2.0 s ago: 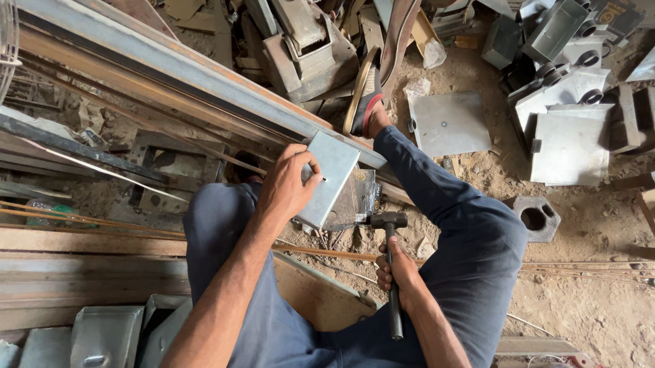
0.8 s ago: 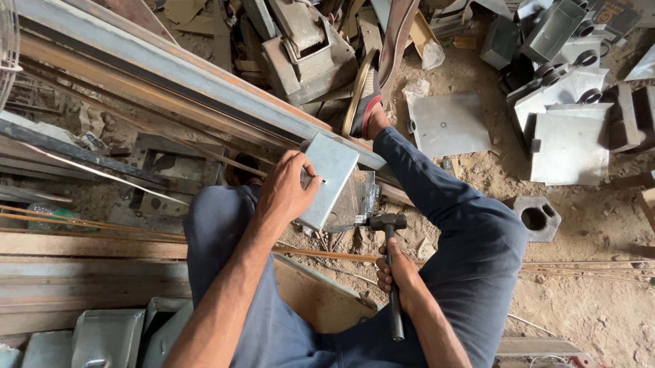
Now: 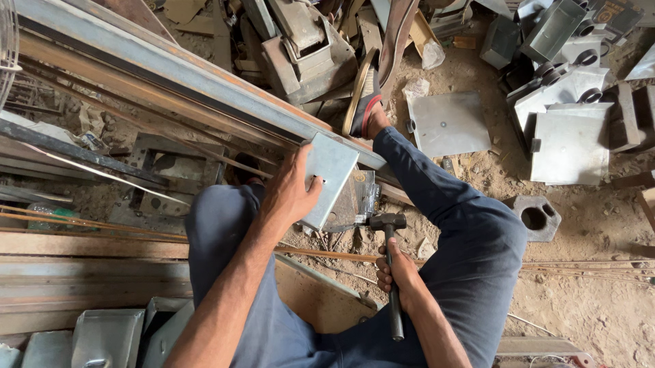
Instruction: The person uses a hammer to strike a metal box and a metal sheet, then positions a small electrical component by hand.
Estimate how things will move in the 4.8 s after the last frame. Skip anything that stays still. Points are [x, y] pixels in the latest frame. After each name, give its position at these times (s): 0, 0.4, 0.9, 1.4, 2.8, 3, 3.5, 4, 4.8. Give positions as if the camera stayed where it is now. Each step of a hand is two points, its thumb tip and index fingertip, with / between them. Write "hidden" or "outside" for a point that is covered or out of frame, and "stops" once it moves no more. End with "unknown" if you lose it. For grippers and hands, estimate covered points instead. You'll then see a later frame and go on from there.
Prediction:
steel hammer: [392, 258] [392, 257] [391, 256] [394, 260] [392, 256] [398, 250] [392, 157] [397, 153] [401, 258]
left hand: [320, 179]/[306, 143] [337, 207]/[306, 147] [353, 194]/[309, 142] [350, 211]/[314, 145] [345, 225]/[308, 158] [346, 224]/[310, 154] [348, 217]/[310, 155] [349, 218]/[312, 154] [341, 185]/[295, 143]
right hand: [394, 239]/[382, 254] [393, 239]/[380, 254] [391, 238]/[380, 254] [397, 239]/[384, 254] [394, 236]/[381, 251] [404, 233]/[387, 251] [382, 167]/[396, 154] [392, 167]/[393, 177] [396, 237]/[389, 257]

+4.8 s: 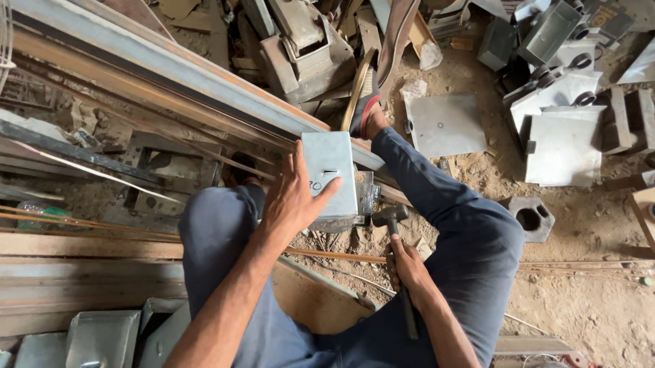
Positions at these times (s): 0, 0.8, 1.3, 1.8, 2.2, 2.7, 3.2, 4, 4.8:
left hand: [339, 182]/[293, 139] [368, 197]/[321, 145] [362, 200]/[334, 142] stops

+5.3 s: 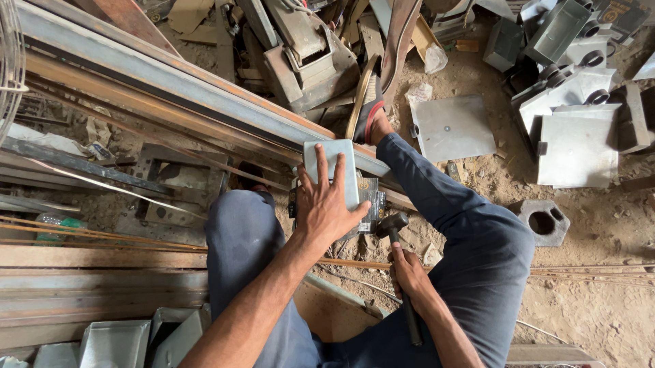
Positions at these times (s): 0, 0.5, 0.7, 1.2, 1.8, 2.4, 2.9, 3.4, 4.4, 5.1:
left hand: [366, 208]/[338, 152] [364, 209]/[338, 152] [363, 211]/[337, 153] [364, 210]/[337, 153] [366, 208]/[339, 152] [367, 209]/[338, 153] [365, 209]/[337, 153] [362, 209]/[337, 152] [352, 214]/[338, 156] [316, 177]/[292, 147]

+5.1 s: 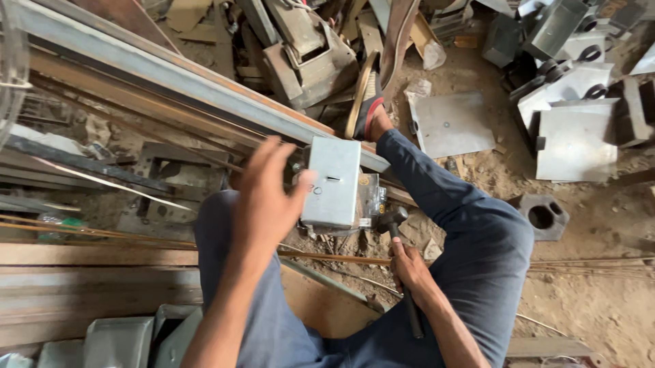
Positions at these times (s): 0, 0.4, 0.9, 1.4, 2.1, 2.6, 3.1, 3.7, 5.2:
steel hammer: [400, 257] [400, 258] [398, 254] [399, 252] [398, 250] [421, 232] [362, 178] [368, 176] [371, 173]
left hand: [313, 174]/[287, 144] [210, 291]/[214, 294] [212, 280]/[216, 275] [208, 285]/[234, 287] [177, 301]/[172, 306] [366, 203]/[299, 168] [356, 201]/[291, 184] [359, 201]/[288, 188] [358, 209]/[281, 195]
right hand: [396, 238]/[390, 257] [396, 239]/[390, 258] [394, 237]/[387, 256] [396, 235]/[388, 253] [394, 231]/[387, 250] [416, 216]/[411, 235] [348, 190]/[363, 175] [363, 184]/[364, 182] [363, 180]/[372, 192]

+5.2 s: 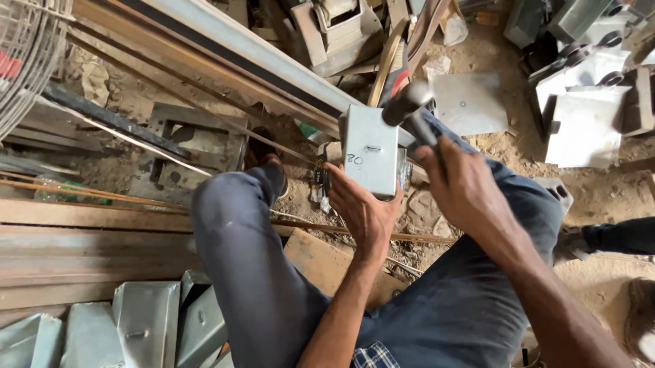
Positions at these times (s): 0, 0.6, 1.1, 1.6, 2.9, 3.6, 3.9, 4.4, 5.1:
galvanized metal box marked 80: [369, 150] [370, 154] [373, 154] [385, 147] [373, 167] [371, 170] [365, 181] [365, 181] [353, 139]
steel hammer: [433, 148] [416, 150] [426, 163] [449, 198] [390, 333] [415, 315] [425, 265] [418, 233] [429, 229]
left hand: [401, 186]/[326, 165] [399, 184]/[327, 166] [400, 186]/[327, 167] [393, 201]/[354, 155] [383, 212]/[367, 171] [374, 210]/[361, 177] [324, 230]/[310, 200] [242, 246]/[239, 230] [401, 168]/[351, 127]
right hand: [425, 155]/[429, 168] [398, 164]/[410, 157] [411, 168]/[425, 163] [452, 200]/[445, 198] [392, 317]/[374, 323] [409, 314]/[400, 305] [416, 268]/[425, 249] [412, 222]/[409, 229] [415, 191]/[408, 194]

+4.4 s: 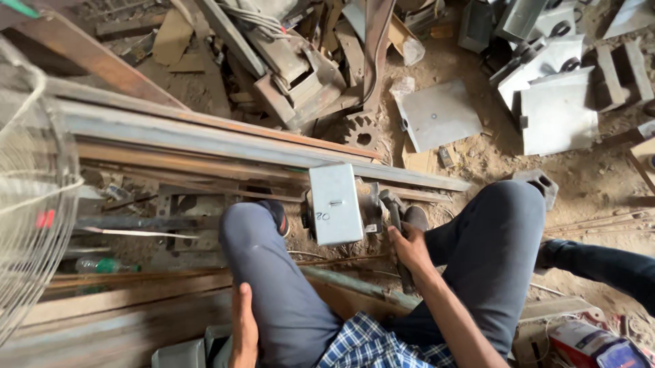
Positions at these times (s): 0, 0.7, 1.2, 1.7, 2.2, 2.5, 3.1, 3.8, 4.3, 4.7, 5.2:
galvanized metal box marked 80: [336, 203] [312, 172] [287, 272] outside outside outside outside hidden hidden hidden hidden
steel hammer: [398, 235] [411, 227] [410, 225] [408, 233] [405, 222] [400, 221] [367, 205] [329, 212] [343, 211] stops
left hand: [243, 285]/[239, 270] [357, 186]/[309, 162] [289, 296]/[235, 274] outside/[195, 362] [249, 367]/[204, 352] [230, 301]/[208, 288] [362, 176]/[344, 148] [334, 192]/[311, 157] [351, 191]/[333, 154] stops
right hand: [390, 226]/[389, 233] [390, 197]/[386, 200] [389, 214]/[389, 221] [395, 219]/[399, 232] [402, 226]/[403, 218] [395, 227]/[400, 202] [370, 238]/[366, 193] [417, 250]/[408, 231] [534, 276]/[539, 257] outside outside

